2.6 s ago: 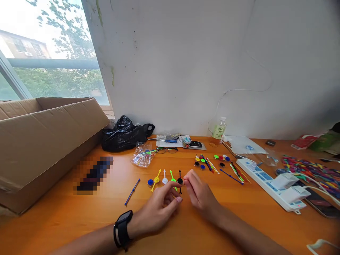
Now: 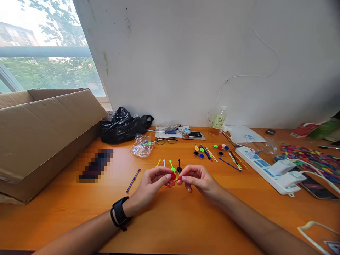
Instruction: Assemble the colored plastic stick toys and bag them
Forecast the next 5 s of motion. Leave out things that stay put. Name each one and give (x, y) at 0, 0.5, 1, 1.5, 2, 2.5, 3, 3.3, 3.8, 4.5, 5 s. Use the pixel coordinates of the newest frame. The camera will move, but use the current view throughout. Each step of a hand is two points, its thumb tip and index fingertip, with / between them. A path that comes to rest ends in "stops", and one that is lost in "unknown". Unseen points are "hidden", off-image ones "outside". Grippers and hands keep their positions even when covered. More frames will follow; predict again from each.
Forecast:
red plastic arrow stick: (176, 181) (175, 187) (175, 187) (175, 186) (175, 182) (176, 180) (175, 180) (176, 182) (177, 180) (176, 186) (176, 189)
red plastic disc: (173, 176) (172, 176) (172, 176) (173, 176) (173, 175) (173, 176) (174, 178) (176, 178) (177, 178) (176, 184) (176, 186)
left hand: (175, 175)/(176, 176) (172, 174)/(174, 174) (172, 180)/(174, 174) (174, 179)/(174, 174) (174, 179)/(174, 174) (176, 180)/(174, 175) (176, 181)/(176, 177) (175, 180)/(175, 178) (174, 180)/(179, 180) (171, 188)/(178, 183) (170, 189)/(177, 185)
right hand: (182, 178)/(181, 178) (179, 191)/(180, 187) (177, 191)/(177, 187) (177, 187)/(176, 185) (179, 182)/(175, 181) (177, 180)/(177, 182) (180, 183)/(179, 185) (180, 182)/(181, 183) (182, 183)/(180, 180) (182, 188)/(179, 185) (181, 192)/(178, 188)

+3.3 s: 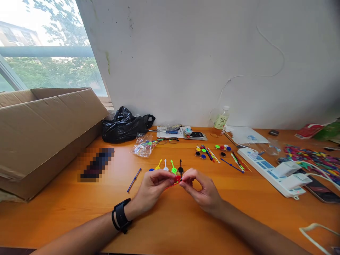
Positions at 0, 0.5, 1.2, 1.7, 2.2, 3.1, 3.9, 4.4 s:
red plastic arrow stick: (178, 182) (179, 181) (178, 186) (178, 190) (177, 188) (170, 171) (172, 176) (171, 177)
red plastic disc: (177, 178) (179, 179) (178, 185) (177, 187) (176, 185) (170, 172) (171, 175) (172, 176)
left hand: (177, 181)/(177, 179) (175, 180)/(181, 180) (173, 189)/(180, 184) (172, 190)/(179, 186) (172, 189)/(179, 184) (173, 176)/(173, 172) (174, 183)/(172, 171) (175, 182)/(173, 173)
right hand: (182, 183)/(183, 183) (184, 184)/(182, 180) (184, 189)/(180, 186) (183, 193)/(180, 189) (181, 192)/(179, 188) (197, 156)/(185, 162) (202, 153)/(208, 182) (201, 155)/(201, 180)

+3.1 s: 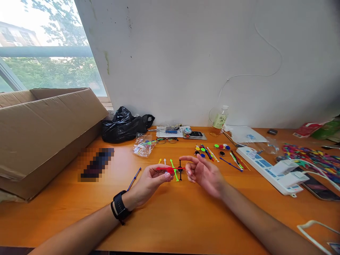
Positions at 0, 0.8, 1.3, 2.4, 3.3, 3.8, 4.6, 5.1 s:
red plastic arrow stick: (169, 170) (171, 175) (171, 175) (189, 161) (191, 170) stops
red plastic disc: (169, 171) (171, 173) (171, 175) (189, 162) (191, 169) stops
blue plastic arrow stick: (134, 179) (134, 179) (134, 179) hidden (144, 168) (170, 180) (172, 177) (183, 159)
left hand: (172, 175)/(172, 171) (173, 181)/(171, 170) (174, 180)/(173, 172) (164, 174)/(159, 177) (148, 164)/(141, 171) (168, 179)/(169, 185) (164, 178)/(160, 184) (157, 173)/(158, 165)
right hand: (196, 155)/(184, 161) (201, 152)/(206, 180) (200, 154)/(200, 178) (183, 164)/(188, 163) (188, 160)/(194, 168) (178, 184)/(173, 185) (178, 177)/(182, 184) (190, 161)/(191, 167)

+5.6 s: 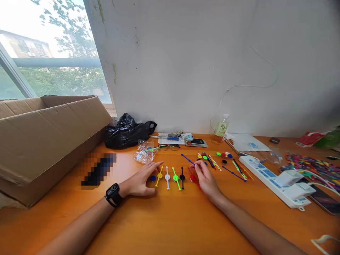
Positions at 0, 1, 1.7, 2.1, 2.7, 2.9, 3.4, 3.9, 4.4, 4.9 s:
red plastic arrow stick: (193, 178) (186, 166) stops
red plastic disc: (193, 178) (186, 166) stops
blue plastic arrow stick: (192, 162) (183, 154) (187, 158) (188, 157) (191, 164) (187, 162) (185, 163) (178, 170) (184, 166) (194, 166)
blue plastic disc: (152, 178) (160, 169) (159, 166) (157, 160) (173, 178) (174, 178) (172, 177) stops
yellow arrow spinner toy: (159, 176) (168, 167) stops
white arrow spinner toy: (167, 177) (172, 165) stops
green arrow spinner toy: (175, 178) (176, 166) stops
black arrow spinner toy: (182, 177) (181, 169) stops
left hand: (157, 190)/(165, 164) (166, 173)/(166, 166) (162, 171)/(164, 167) (159, 163)/(161, 159) (176, 183)/(176, 174) (177, 184)/(177, 177) (177, 182)/(177, 175) (176, 180)/(177, 173) stops
right hand: (195, 163)/(194, 168) (188, 157)/(186, 160) (190, 160)/(190, 164) (192, 161)/(190, 163) (192, 163)/(192, 177) (190, 163)/(192, 176) (185, 168)/(182, 168) (183, 175)/(178, 172) (188, 168)/(185, 171) (189, 168)/(187, 169)

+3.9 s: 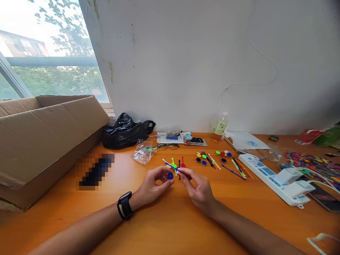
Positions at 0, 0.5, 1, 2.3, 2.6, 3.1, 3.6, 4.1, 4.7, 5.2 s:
blue plastic arrow stick: (176, 170) (183, 165) (192, 166) (173, 180) (172, 183) (173, 183) (174, 184) (174, 184) (175, 182) (176, 181)
left hand: (174, 180)/(175, 173) (174, 180)/(174, 173) (172, 178)/(174, 172) (171, 180)/(173, 176) (171, 181)/(174, 177) (171, 181)/(176, 178) (173, 187)/(177, 179) (174, 187)/(175, 177) (163, 170)/(163, 160) (114, 151)/(111, 152)
right hand: (181, 175)/(176, 172) (186, 168)/(184, 171) (188, 168)/(185, 168) (174, 181)/(174, 180) (175, 184)/(173, 186) (176, 184)/(175, 183) (176, 186)/(174, 186) (174, 184)/(174, 177) stops

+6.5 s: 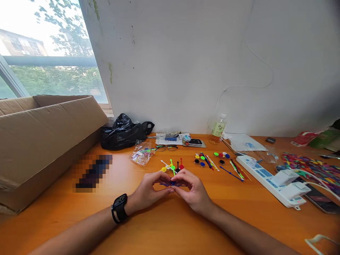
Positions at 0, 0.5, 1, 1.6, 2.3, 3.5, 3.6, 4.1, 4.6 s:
blue plastic arrow stick: (173, 185) (174, 186) (174, 187) (174, 187) (172, 184) (171, 190) (171, 191) stops
blue plastic disc: (173, 183) (173, 183) (173, 185) (173, 185) (172, 182) (170, 189) (170, 189) stops
left hand: (175, 190)/(176, 182) (175, 191)/(175, 183) (175, 191)/(174, 185) (175, 191)/(175, 186) (170, 186)/(173, 183) (168, 193)/(169, 191) (169, 194)/(169, 194) stops
right hand: (173, 186)/(171, 182) (173, 188)/(172, 183) (172, 189)/(172, 184) (173, 189)/(172, 185) (175, 187)/(170, 182) (174, 193)/(169, 191) (173, 194)/(169, 192) stops

